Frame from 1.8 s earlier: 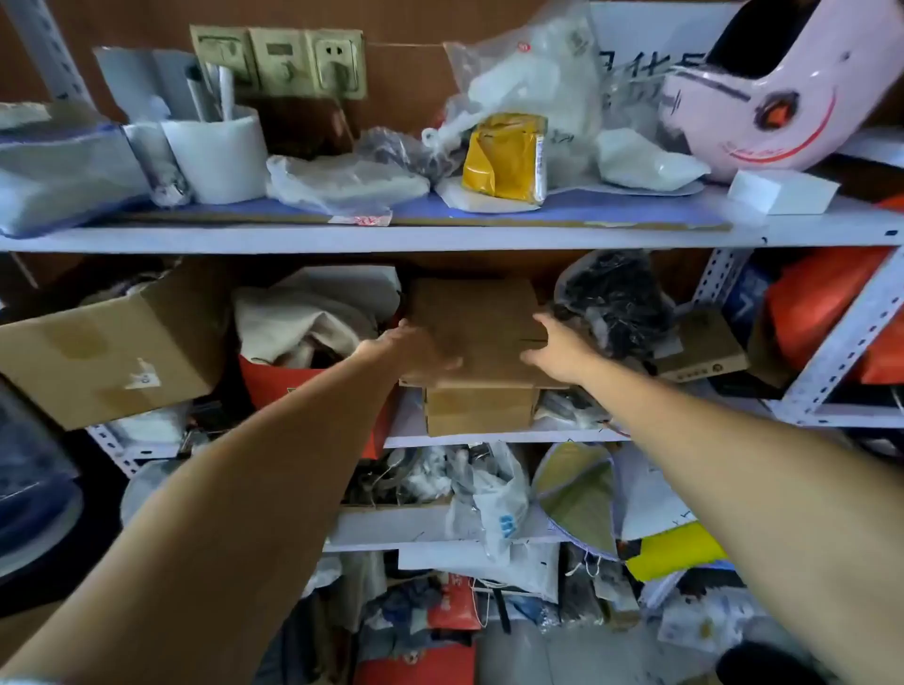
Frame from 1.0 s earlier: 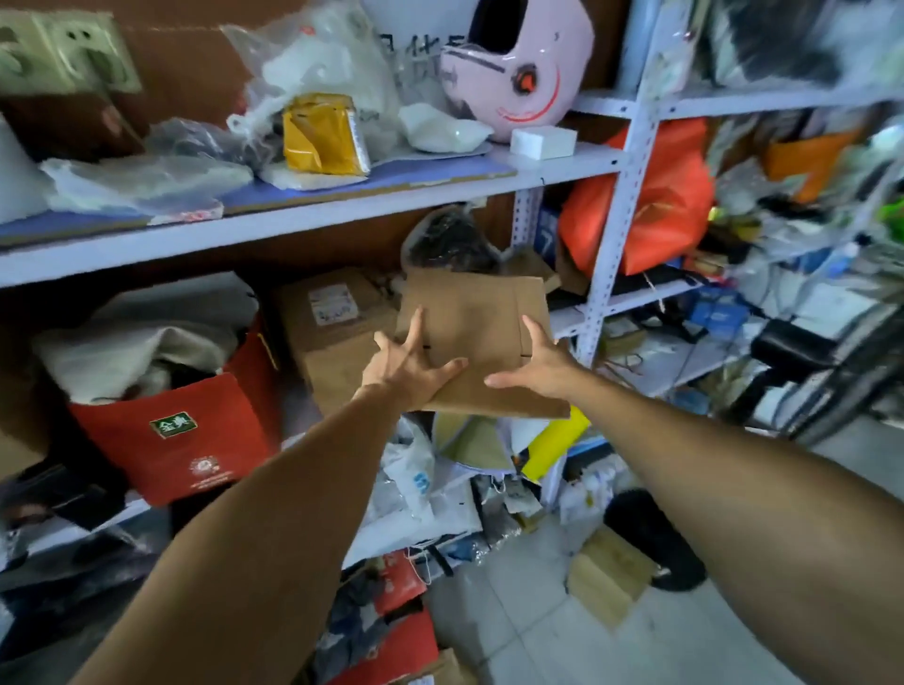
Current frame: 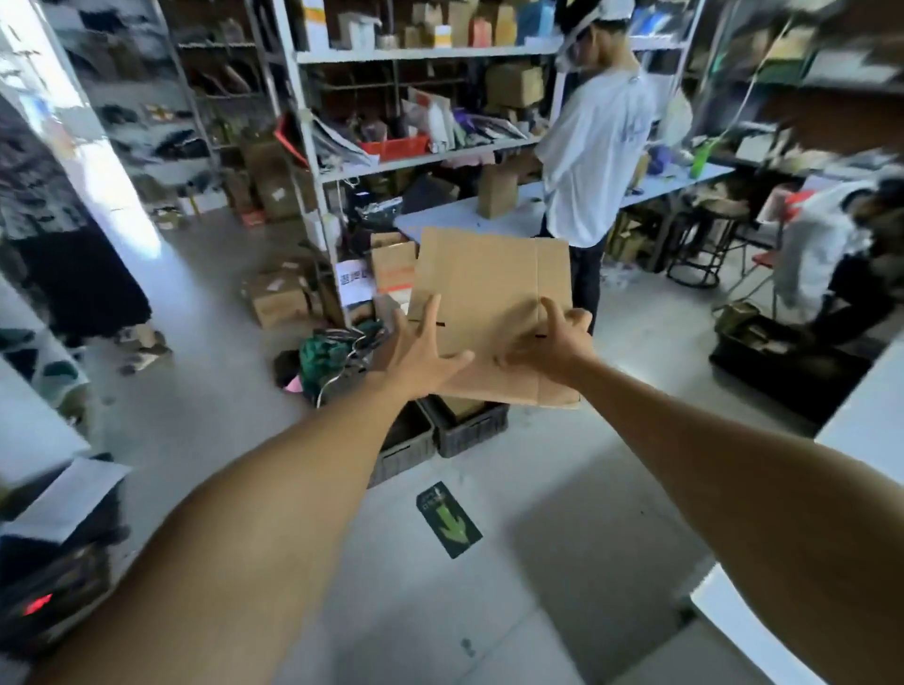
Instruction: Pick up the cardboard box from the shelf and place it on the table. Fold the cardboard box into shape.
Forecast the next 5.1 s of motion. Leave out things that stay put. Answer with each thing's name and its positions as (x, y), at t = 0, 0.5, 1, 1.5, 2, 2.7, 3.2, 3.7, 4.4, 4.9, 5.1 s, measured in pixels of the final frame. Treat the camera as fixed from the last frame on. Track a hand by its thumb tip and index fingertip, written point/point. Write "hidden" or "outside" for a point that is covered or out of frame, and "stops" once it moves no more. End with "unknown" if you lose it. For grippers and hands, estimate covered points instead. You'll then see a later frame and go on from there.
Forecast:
small brown cardboard box: (492, 314) (667, 263) (805, 258) outside outside outside outside outside outside outside outside
left hand: (473, 356)/(434, 296) (639, 288)/(631, 253) (775, 284)/(777, 260) outside outside outside outside outside outside outside outside
right hand: (492, 358)/(534, 303) (653, 301)/(700, 287) (787, 295)/(836, 301) outside outside outside outside outside outside outside outside

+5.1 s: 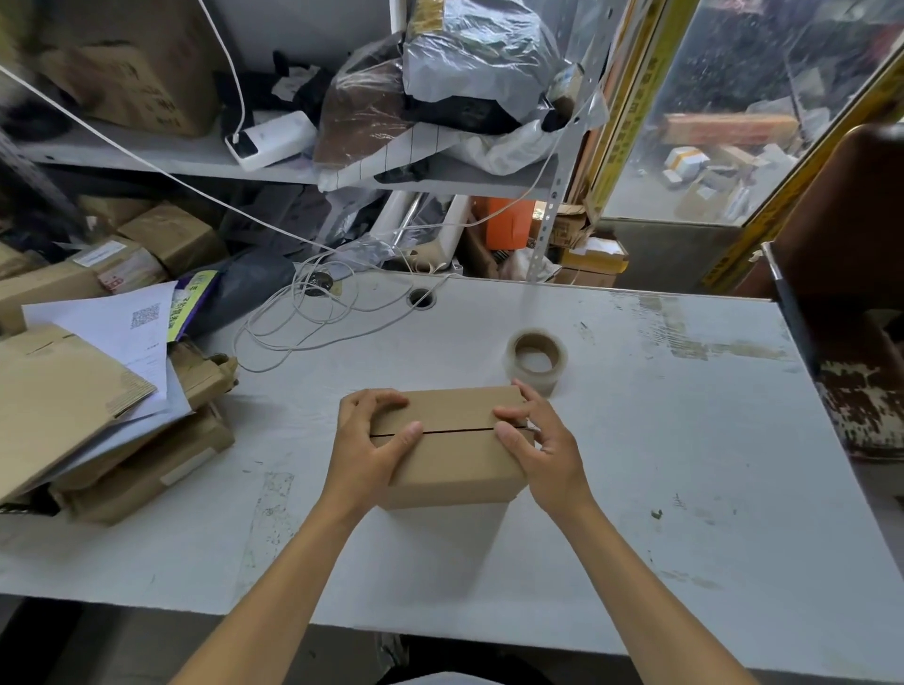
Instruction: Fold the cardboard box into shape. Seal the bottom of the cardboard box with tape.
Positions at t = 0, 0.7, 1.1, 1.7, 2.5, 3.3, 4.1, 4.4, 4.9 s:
small brown cardboard box: (449, 445) (449, 445) (451, 445) (451, 455) (452, 478) stops
roll of clear packing tape: (535, 359) (535, 359) (531, 350) (470, 402) (453, 412) (437, 391) (445, 410) (450, 414) (480, 426)
left hand: (420, 426)/(410, 403) (416, 428)/(430, 408) (418, 427)/(432, 406) (411, 420)/(419, 401) (404, 380)/(408, 392) (365, 386)/(370, 399) (350, 398)/(359, 410) (355, 399)/(361, 410) (367, 421)/(363, 427)
right hand: (497, 427)/(491, 413) (570, 385)/(562, 381) (537, 363)/(529, 363) (473, 402)/(458, 397) (433, 421)/(436, 428) (447, 386)/(452, 369) (452, 406)/(467, 370) (458, 437)/(483, 380) (489, 452)/(500, 412)

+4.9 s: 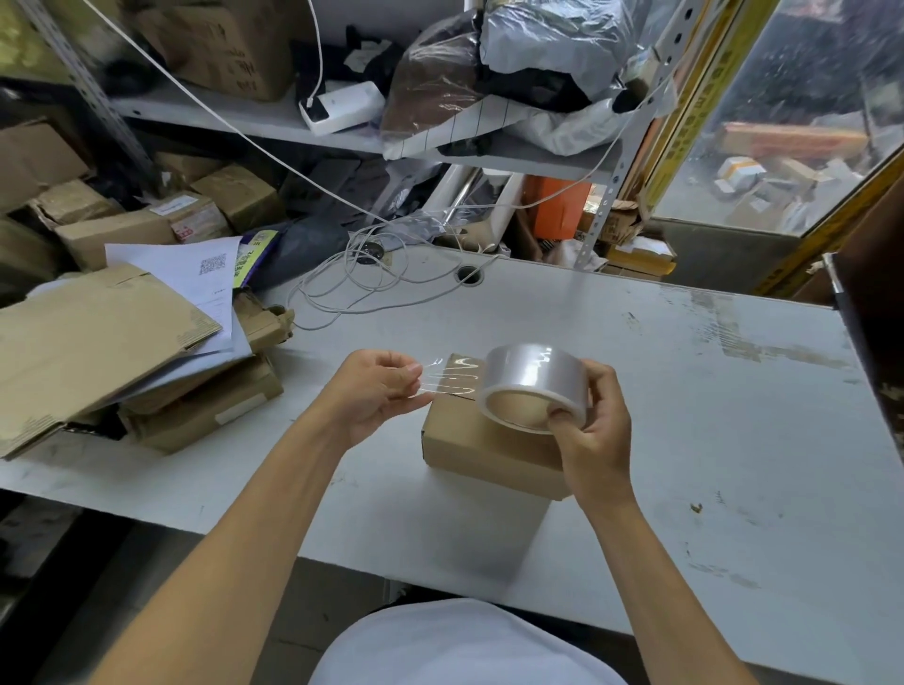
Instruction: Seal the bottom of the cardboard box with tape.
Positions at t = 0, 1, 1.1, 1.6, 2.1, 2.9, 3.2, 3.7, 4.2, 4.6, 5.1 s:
small brown cardboard box: (494, 443) (494, 443) (495, 437) (512, 439) (496, 429) (493, 423) (494, 428) (497, 427) (492, 419) (490, 420) (497, 420)
roll of clear packing tape: (533, 388) (530, 390) (527, 388) (539, 398) (521, 385) (549, 383) (539, 382) (563, 383) (569, 376) (582, 377) (633, 397)
left hand: (421, 372)/(420, 376) (452, 381)/(450, 335) (478, 425)/(463, 347) (485, 432)/(463, 342) (476, 424)/(438, 336) (478, 417)/(455, 339) (506, 431)/(472, 340) (537, 460)/(497, 342) (560, 456)/(524, 347) (555, 456)/(521, 359) (583, 456)/(547, 348)
right hand: (545, 409)/(560, 370) (519, 393)/(545, 367) (514, 393)/(546, 370) (533, 392)/(575, 353) (523, 382)/(563, 345) (548, 379)/(564, 357) (555, 384)/(566, 359) (576, 372)/(588, 359) (576, 377)/(597, 367) (603, 389)/(610, 369) (663, 414)/(662, 385)

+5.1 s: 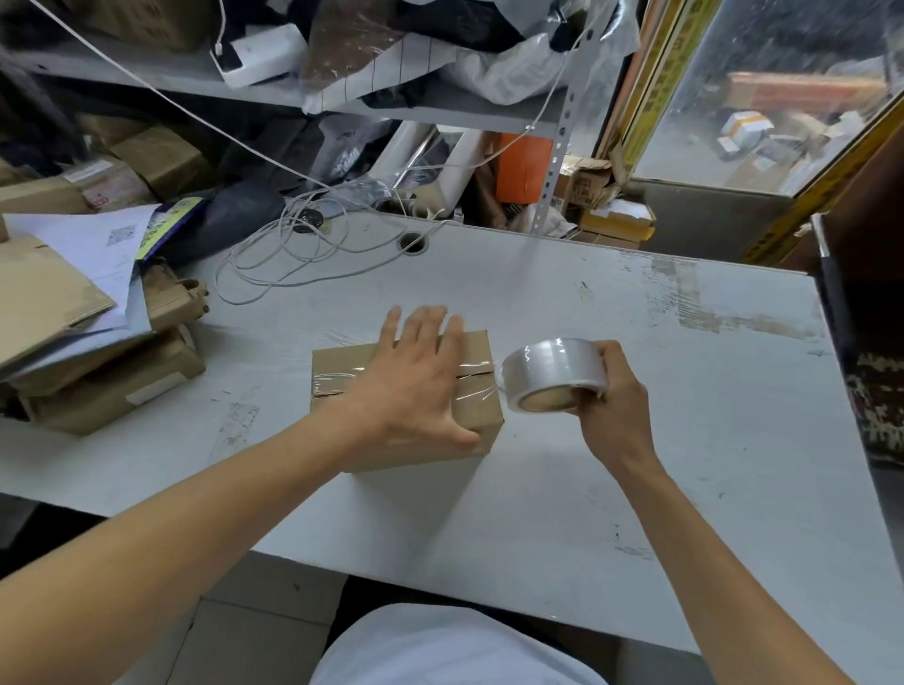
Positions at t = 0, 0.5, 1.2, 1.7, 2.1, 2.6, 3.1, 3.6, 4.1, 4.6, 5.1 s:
small brown cardboard box: (407, 400) (399, 400) (397, 403) (341, 383) (337, 386) (341, 385) (341, 384) (342, 386) (335, 386) (328, 385) (323, 400)
roll of clear packing tape: (554, 374) (556, 347) (524, 401) (481, 394) (469, 394) (448, 399) (463, 384) (463, 384) (511, 391) (451, 354) (451, 354)
small white box cutter: hidden (504, 378) (504, 378) (504, 378) (509, 322) (457, 383) (465, 419) (552, 387) (542, 387) stops
left hand: (479, 440)/(454, 322) (482, 434)/(453, 321) (498, 437)/(506, 356) (423, 427)/(427, 382) (420, 429)/(423, 380) (420, 426)/(422, 331) (419, 420)/(420, 327) (420, 424)/(421, 328) (419, 423)/(421, 326) (416, 419)/(417, 321) (410, 414)/(414, 315)
right hand: (581, 393)/(578, 361) (576, 351)/(583, 308) (558, 414)/(548, 382) (529, 358)/(523, 348) (494, 323)/(509, 321) (449, 357)/(468, 372) (453, 399)/(471, 409) (553, 385)/(555, 377) (506, 428)/(532, 409) (471, 360)/(467, 335) (420, 384)/(414, 357)

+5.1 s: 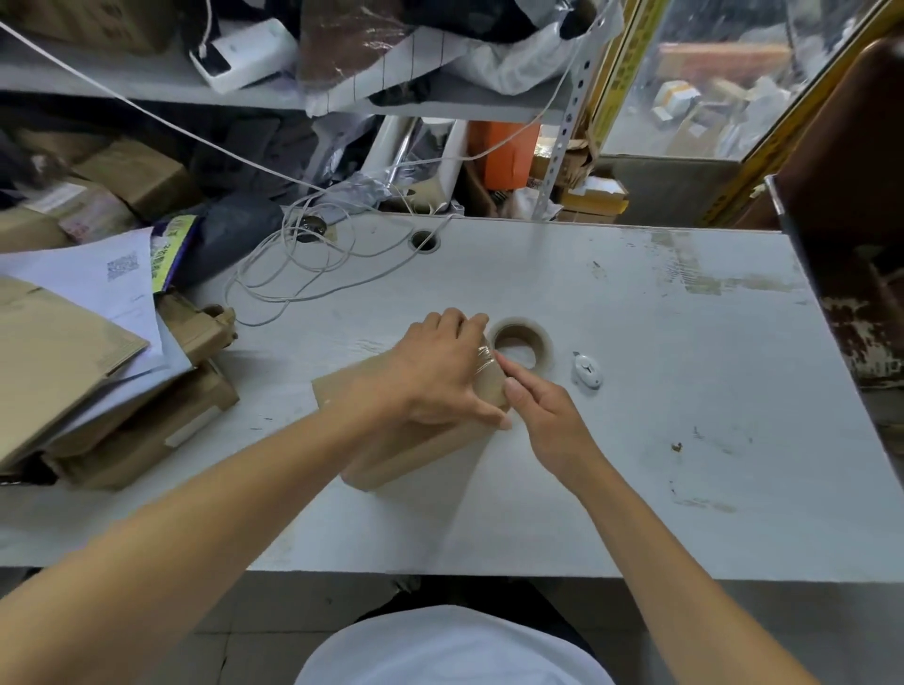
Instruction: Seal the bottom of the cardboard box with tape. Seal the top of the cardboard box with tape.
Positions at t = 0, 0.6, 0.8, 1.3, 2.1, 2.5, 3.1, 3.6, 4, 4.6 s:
small brown cardboard box: (410, 412) (479, 433) (476, 434) (479, 444) stops
roll of clear packing tape: (518, 347) (518, 347) (519, 348) (546, 261) (557, 278) (543, 270) (544, 266) (522, 236) (524, 232) (530, 238)
left hand: (506, 413)/(482, 316) (477, 377)/(454, 338) (479, 377)/(455, 336) (522, 260)/(479, 206) (499, 276)/(504, 244) (494, 271)/(499, 234) (489, 272)/(493, 247) (464, 248)/(466, 219) (452, 241)/(463, 232) (449, 248)/(467, 251)
right hand: (506, 382)/(490, 357) (540, 332)/(525, 326) (546, 380)/(527, 365) (562, 285)/(550, 248) (545, 302)/(523, 271) (529, 284)/(509, 259) (530, 282)/(511, 259) (518, 270)/(508, 235) (507, 266)/(500, 233) (519, 265)/(514, 238)

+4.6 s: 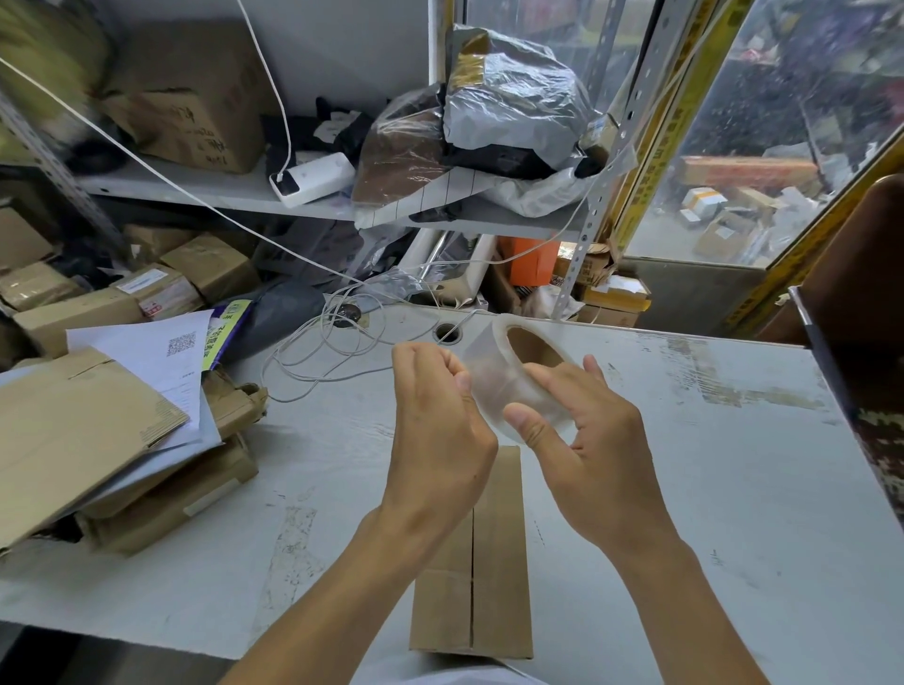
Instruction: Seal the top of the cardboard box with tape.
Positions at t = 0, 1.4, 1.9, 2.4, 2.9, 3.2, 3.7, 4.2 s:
roll of clear packing tape: (520, 376) (549, 392) (553, 399) (572, 401) (553, 439) (549, 448) (545, 452) (543, 455)
left hand: (451, 375)/(464, 382) (521, 371)/(506, 373) (488, 362)/(491, 363) (447, 352)/(444, 354) (425, 417)/(424, 419) (419, 426)/(418, 428) (427, 447)/(431, 446) (444, 415)/(432, 437)
right hand: (509, 397)/(508, 370) (531, 398)/(530, 373) (538, 427)/(537, 374) (542, 429)/(554, 369) (537, 411)/(534, 416) (523, 431)/(545, 439) (512, 433)/(535, 447) (511, 437)/(529, 441)

